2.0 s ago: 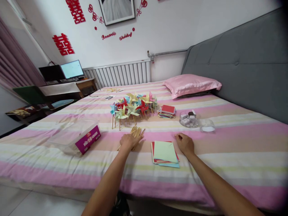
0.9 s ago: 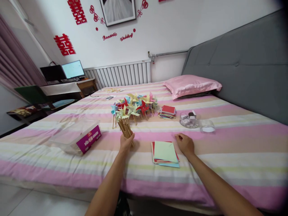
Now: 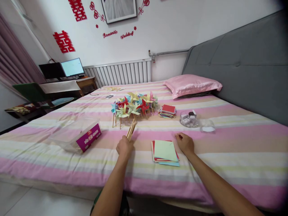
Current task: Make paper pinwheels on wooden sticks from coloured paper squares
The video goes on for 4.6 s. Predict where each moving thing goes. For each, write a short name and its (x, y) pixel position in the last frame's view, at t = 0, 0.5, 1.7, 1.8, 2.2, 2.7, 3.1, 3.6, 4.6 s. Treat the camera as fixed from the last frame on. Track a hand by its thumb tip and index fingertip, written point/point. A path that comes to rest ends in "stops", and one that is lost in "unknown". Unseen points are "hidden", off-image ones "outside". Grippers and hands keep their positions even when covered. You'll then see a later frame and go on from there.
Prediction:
bundle of wooden sticks: (130, 134) (132, 139) (132, 137) (132, 140) stops
pale green pinwheel paper: (165, 150) (165, 150) (165, 150) (165, 150) (165, 150) (165, 150) (165, 150) (165, 150) (165, 144)
left hand: (132, 140)/(129, 140) (138, 142)/(128, 141) (141, 140)/(131, 133) (144, 138)/(139, 132) (159, 151)/(163, 149) (165, 160)/(164, 148) (164, 160)/(161, 139) (161, 154)/(160, 141) (160, 147)/(157, 135)
right hand: (177, 135)/(176, 137) (176, 135)/(176, 136) (177, 134)/(176, 136) (177, 134)/(176, 136) (177, 133)/(176, 136) (169, 142)/(168, 140) (163, 157)/(163, 145) (165, 155)/(164, 146) (170, 145)/(167, 146)

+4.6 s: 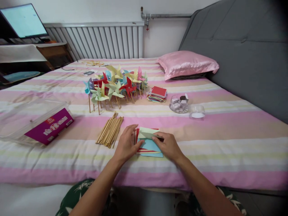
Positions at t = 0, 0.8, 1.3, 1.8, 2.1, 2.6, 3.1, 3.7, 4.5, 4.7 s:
pale green pinwheel paper: (148, 134) (146, 135) (146, 135) (145, 134) (146, 137) (144, 144) (145, 144) (146, 146) (147, 148) (145, 144)
left hand: (143, 140)/(140, 125) (127, 123)/(147, 126) (140, 132)/(143, 130) (140, 132)/(141, 129) (138, 132)/(141, 131) (142, 138)/(144, 137) (145, 140)/(146, 137) (148, 145)/(147, 142) (150, 147)/(146, 141) (147, 142)/(144, 135)
right hand: (153, 137)/(150, 138) (156, 136)/(151, 135) (159, 136)/(153, 134) (154, 142)/(150, 139) (155, 143)/(150, 143) (151, 152)/(149, 150) (150, 145)/(153, 149) (151, 147)/(154, 149) (151, 147)/(153, 148) (151, 144)/(152, 128)

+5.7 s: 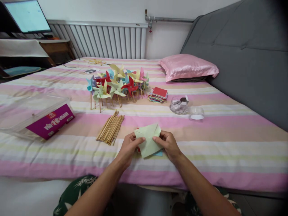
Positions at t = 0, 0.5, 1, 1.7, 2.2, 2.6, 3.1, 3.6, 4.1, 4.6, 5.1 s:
pale green pinwheel paper: (149, 140) (148, 141) (139, 134) (139, 135) (142, 137) (143, 137) (144, 137) (144, 136) (145, 137) (150, 138) (149, 146)
left hand: (147, 138)/(147, 137) (150, 139)/(150, 135) (141, 132)/(139, 126) (142, 134)/(141, 128) (144, 135)/(143, 134) (146, 136)/(144, 136) (147, 136)/(144, 137) (145, 134)/(142, 135) (148, 135)/(145, 134) (145, 134)/(147, 140) (152, 143)/(151, 141)
right hand: (152, 138)/(151, 138) (151, 139)/(150, 140) (155, 137)/(158, 125) (146, 146)/(144, 144) (148, 140)/(148, 143) (149, 138)/(150, 143) (149, 138)/(151, 143) (148, 139)/(155, 130) (150, 136)/(156, 124) (155, 135)/(156, 124) (152, 143)/(152, 128)

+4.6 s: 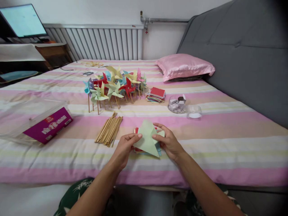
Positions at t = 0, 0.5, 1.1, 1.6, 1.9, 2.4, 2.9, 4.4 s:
pale green pinwheel paper: (148, 138) (147, 146) (137, 137) (136, 136) (137, 137) (139, 137) (142, 137) (144, 137)
left hand: (143, 135)/(145, 140) (150, 143)/(149, 141) (137, 133)/(135, 132) (136, 133)/(135, 130) (137, 133)/(136, 132) (140, 135)/(139, 136) (143, 137)/(143, 136) (142, 135)/(142, 131)
right hand: (153, 135)/(154, 124) (150, 143)/(150, 128) (156, 135)/(158, 124) (146, 149)/(137, 142) (143, 149)/(138, 145) (145, 143)/(144, 144) (146, 140)/(147, 143) (147, 141)/(157, 130)

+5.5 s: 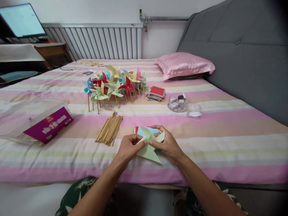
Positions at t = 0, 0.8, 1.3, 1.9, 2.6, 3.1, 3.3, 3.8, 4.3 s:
pale green pinwheel paper: (148, 143) (140, 139) (136, 135) (139, 135) (142, 135) (143, 134) (143, 134) (144, 134) (135, 130)
left hand: (150, 141)/(147, 143) (141, 136)/(137, 139) (136, 133)/(132, 137) (140, 135)/(134, 141) (143, 135)/(141, 140) (144, 137)/(144, 139) (144, 137)/(145, 139) (145, 139)/(145, 141) (134, 131)/(133, 133)
right hand: (150, 141)/(152, 128) (151, 138)/(156, 123) (143, 149)/(136, 144) (141, 146)/(141, 146) (146, 140)/(146, 143) (146, 139)/(146, 142) (145, 139)/(146, 142) (145, 140)/(145, 143) (166, 121)/(169, 116)

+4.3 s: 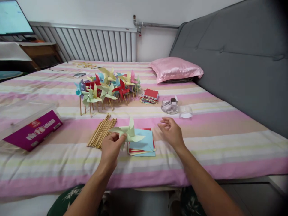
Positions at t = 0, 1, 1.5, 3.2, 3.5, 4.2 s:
right hand: (159, 124)/(162, 118) (169, 112)/(170, 109) (168, 115)/(168, 112) (162, 109)/(163, 106) unknown

